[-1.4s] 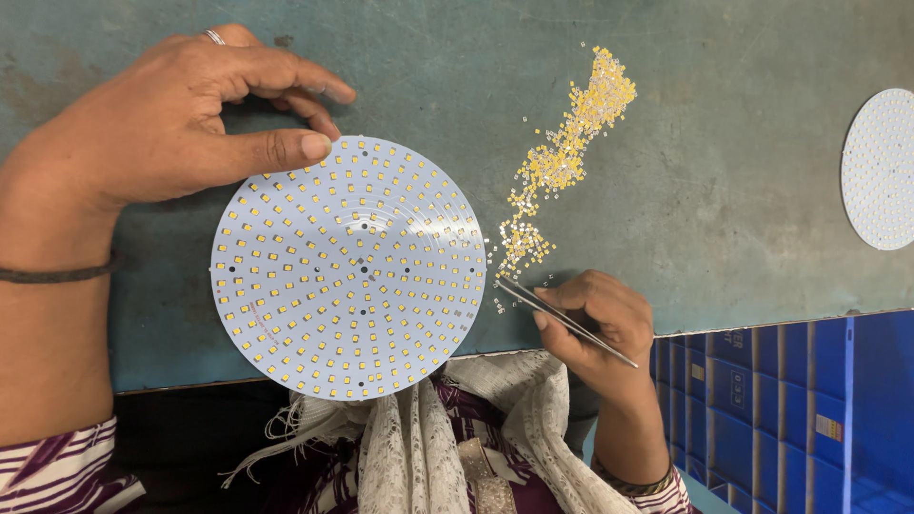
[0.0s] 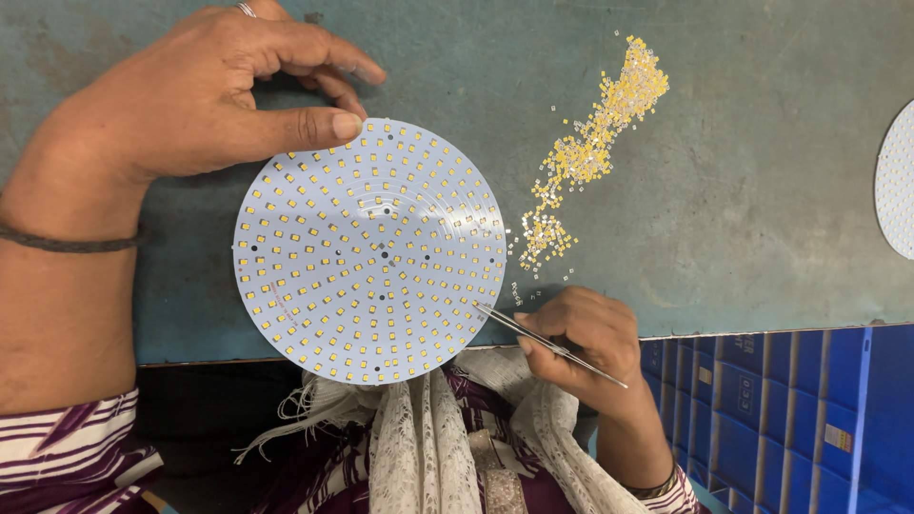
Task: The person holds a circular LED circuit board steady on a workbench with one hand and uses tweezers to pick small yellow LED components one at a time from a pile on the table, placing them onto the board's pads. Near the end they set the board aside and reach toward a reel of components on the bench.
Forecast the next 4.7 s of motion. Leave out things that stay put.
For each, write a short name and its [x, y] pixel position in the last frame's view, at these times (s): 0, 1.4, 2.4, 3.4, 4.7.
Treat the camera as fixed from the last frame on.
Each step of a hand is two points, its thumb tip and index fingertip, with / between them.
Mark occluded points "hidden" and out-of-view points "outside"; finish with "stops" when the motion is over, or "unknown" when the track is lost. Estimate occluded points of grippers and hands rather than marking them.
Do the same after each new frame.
metal tweezers: [551, 346] [579, 336] [599, 318] [595, 317] [595, 285]
left hand: [353, 136]/[366, 77] [352, 137]/[368, 77] [347, 142]/[368, 77] [347, 144]/[365, 81] outside
right hand: [518, 336]/[539, 333] [545, 323]/[563, 321] [568, 304]/[587, 303] [564, 307]/[583, 301] [568, 273]/[573, 272]

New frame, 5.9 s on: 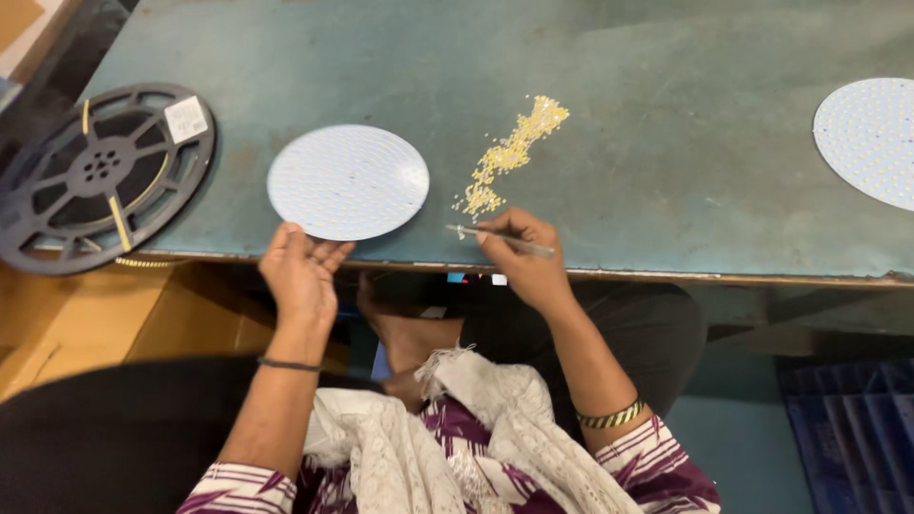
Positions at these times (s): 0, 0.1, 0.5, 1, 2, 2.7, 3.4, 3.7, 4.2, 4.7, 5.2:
round white LED circuit board: [348, 181] [336, 145] [603, 58] [733, 66] [699, 58] [338, 46] [191, 8] outside [207, 3] stops
round white LED circuit board: [874, 141] [874, 141] [874, 141] [874, 141] [874, 141] [874, 141] [874, 141] [874, 141] [874, 141] [874, 141] [823, 109]
metal tweezers: [503, 238] [497, 245] [480, 267] [488, 274] [671, 211] [660, 191] [682, 187] [689, 195] [665, 182] stops
left hand: [293, 209]/[314, 205] [276, 187]/[299, 171] [539, 38]/[561, 47] [699, 19]/[724, 27] [654, 30]/[678, 30] [292, 58]/[313, 56] [167, 22]/[176, 10] [172, 6]/[183, 0] outside [869, 30]/[830, 46] [787, 0]/[748, 26]
right hand: [480, 234]/[481, 235] [475, 242]/[477, 241] [458, 265]/[468, 256] [455, 266]/[466, 236] [651, 212]/[662, 200] [628, 212]/[688, 164] [681, 219]/[723, 191] [685, 236]/[730, 208] [787, 202]/[858, 184] outside outside

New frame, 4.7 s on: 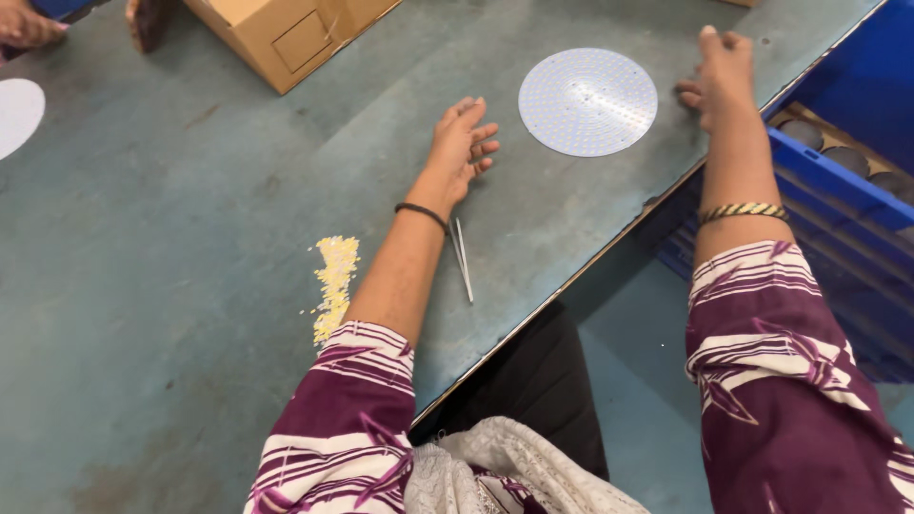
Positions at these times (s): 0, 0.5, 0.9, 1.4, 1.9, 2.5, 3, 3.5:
round white LED circuit board: [587, 101] [516, 103] [325, 132] [89, 251] [92, 265] stops
left hand: [499, 65]/[486, 69] [434, 63]/[423, 80] [168, 116]/[195, 135] [176, 494]/[148, 461] [324, 513]/[298, 451] [364, 494]/[356, 450] unknown
right hand: outside [568, 4]/[598, 11] [330, 45]/[368, 50] outside/[75, 168] [417, 153]/[422, 102] [526, 200]/[540, 165] [501, 202]/[515, 173] [504, 179]/[506, 166]

